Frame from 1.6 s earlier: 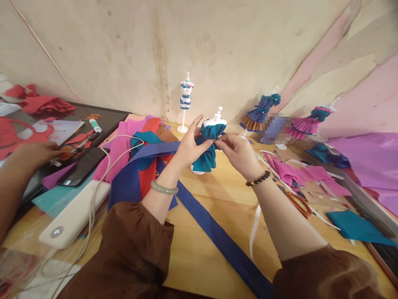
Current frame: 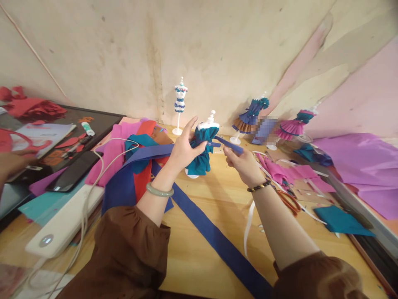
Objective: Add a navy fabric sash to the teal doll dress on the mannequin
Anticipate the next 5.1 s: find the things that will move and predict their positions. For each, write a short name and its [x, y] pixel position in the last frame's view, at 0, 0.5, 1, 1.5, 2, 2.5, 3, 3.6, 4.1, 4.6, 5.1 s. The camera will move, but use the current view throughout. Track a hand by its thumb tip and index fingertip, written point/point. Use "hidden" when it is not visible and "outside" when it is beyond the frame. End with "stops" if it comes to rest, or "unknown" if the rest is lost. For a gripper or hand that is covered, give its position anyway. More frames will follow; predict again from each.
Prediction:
navy fabric sash: [214, 141] [213, 142] [209, 145] [207, 146] [208, 145] [205, 147] [203, 147] [204, 144] stops
right hand: [222, 147]/[222, 148] [224, 144]/[221, 142] [214, 150]/[208, 149] [210, 150]/[202, 148] [210, 151]/[205, 147] [206, 156]/[200, 144] [206, 161]/[199, 144] [212, 166]/[203, 161] [225, 158]/[224, 152] [213, 164]/[202, 157] [210, 163]/[199, 158]

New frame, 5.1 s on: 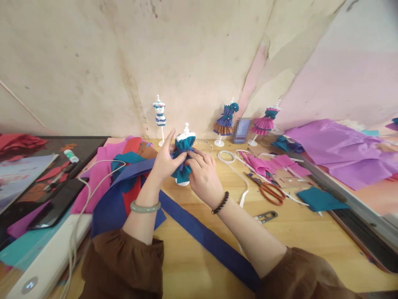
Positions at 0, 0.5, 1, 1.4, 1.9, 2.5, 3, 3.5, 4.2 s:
left hand: [186, 154]/[175, 129] [184, 153]/[175, 129] [188, 154]/[174, 128] [187, 154]/[175, 128] [182, 152]/[173, 136] [188, 160]/[181, 156] [185, 155]/[172, 145] [192, 153]/[184, 135] [189, 156]/[184, 145]
right hand: [193, 170]/[182, 168] [205, 161]/[202, 155] [220, 192]/[214, 187] [249, 216]/[242, 212] [219, 182]/[215, 179] [195, 153]/[195, 151] [194, 155]/[194, 152] [213, 172]/[211, 167] [257, 217]/[253, 214]

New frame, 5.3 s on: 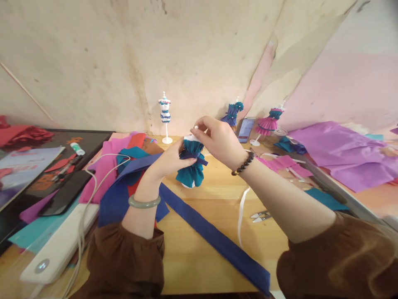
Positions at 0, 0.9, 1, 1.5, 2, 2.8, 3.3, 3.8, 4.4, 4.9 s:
mannequin with teal dress: [192, 160] [202, 155] [203, 155] [205, 153] stops
navy fabric sash: [196, 157] [204, 152] [204, 151] stops
black thread snips: [262, 217] [262, 217] [262, 217] [262, 217] [261, 217] [212, 171] [203, 164] [200, 161] [200, 161] [202, 176]
left hand: [197, 160]/[196, 143] [192, 153]/[190, 159] [195, 154]/[191, 162] [195, 161]/[194, 164] [196, 160]/[194, 163] [198, 160]/[196, 165] [196, 159]/[195, 163] [195, 159]/[194, 163] [195, 160]/[194, 163] [190, 172]/[189, 176]
right hand: [194, 132]/[193, 131] [207, 127]/[205, 127] [207, 126]/[205, 125] [221, 126]/[218, 119] [272, 222]/[258, 218] [211, 172]/[205, 177] [203, 164]/[198, 171] [200, 160]/[200, 170] [199, 159]/[198, 169] [203, 174]/[198, 180]

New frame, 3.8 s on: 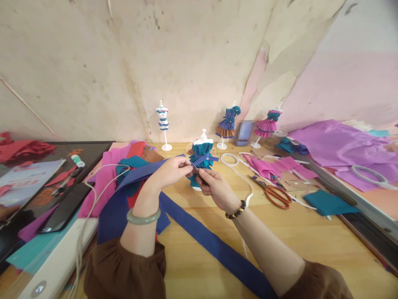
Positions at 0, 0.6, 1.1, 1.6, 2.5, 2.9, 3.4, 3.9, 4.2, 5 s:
mannequin with teal dress: [201, 159] [201, 159] [201, 159] [201, 159] [201, 159] [202, 165] [214, 164] [220, 161] [217, 159] [213, 163]
navy fabric sash: [204, 158] [204, 158] [206, 160] [206, 160] [206, 160] [206, 161] [216, 159] [221, 155] [218, 154] [215, 159]
black thread snips: [198, 172] [197, 172] [202, 186] [258, 201] [275, 219] stops
left hand: [193, 168]/[193, 172] [193, 168]/[193, 172] [189, 181]/[189, 185] [206, 198]/[203, 196] [182, 152]/[174, 168] [183, 154]/[180, 162] [188, 161]/[186, 164] [194, 165]/[193, 167] [206, 163]/[205, 164] [209, 158]/[206, 164]
right hand: [199, 169]/[199, 178] [198, 169]/[198, 178] [202, 183]/[198, 189] [253, 203]/[249, 201] [220, 133]/[218, 135] [206, 132]/[209, 141] [225, 128]/[219, 129] [229, 127]/[224, 130] [229, 121]/[224, 125] [220, 120]/[214, 126]

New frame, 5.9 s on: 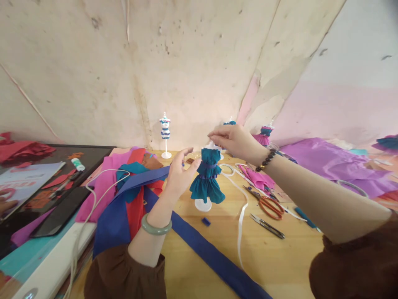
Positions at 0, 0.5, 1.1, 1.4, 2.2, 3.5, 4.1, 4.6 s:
mannequin with teal dress: [208, 174] [191, 176] [181, 171] [181, 170] [181, 170] [181, 170] [181, 170] [185, 173]
navy fabric sash: [208, 170] [192, 175] [182, 169] [182, 169] [181, 168] [182, 169] [182, 169] [186, 171]
left hand: [198, 160]/[194, 150] [192, 157]/[188, 147] [179, 153]/[174, 145] [180, 153]/[175, 146] [179, 153]/[174, 146] [181, 153]/[176, 147] [180, 153]/[174, 144] [187, 156]/[173, 139]
right hand: [212, 138]/[206, 140] [190, 144]/[183, 141] [191, 167]/[194, 175] [190, 164]/[194, 170] [192, 168]/[194, 169] [192, 174]/[191, 176] [189, 180]/[191, 172] [185, 139]/[182, 144]

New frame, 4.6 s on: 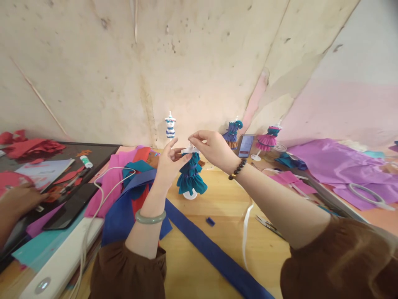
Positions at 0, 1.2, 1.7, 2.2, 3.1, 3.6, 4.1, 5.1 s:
mannequin with teal dress: [191, 172] [205, 170] [209, 171] [221, 163] [226, 155] [211, 138] [188, 138] [191, 139]
navy fabric sash: [192, 170] [205, 165] [210, 166] [222, 158] [227, 150] [212, 132] [189, 136] [191, 136]
left hand: [193, 155]/[179, 138] [201, 165]/[196, 158] [202, 169]/[200, 160] [200, 165]/[198, 158] [193, 165]/[197, 175] [204, 188]/[203, 189] stops
right hand: [191, 138]/[188, 143] [209, 132]/[212, 137] [212, 131]/[215, 137] [228, 130]/[228, 135] [234, 126]/[234, 130] [217, 110]/[217, 114] [193, 117]/[193, 121] [192, 116]/[192, 119]

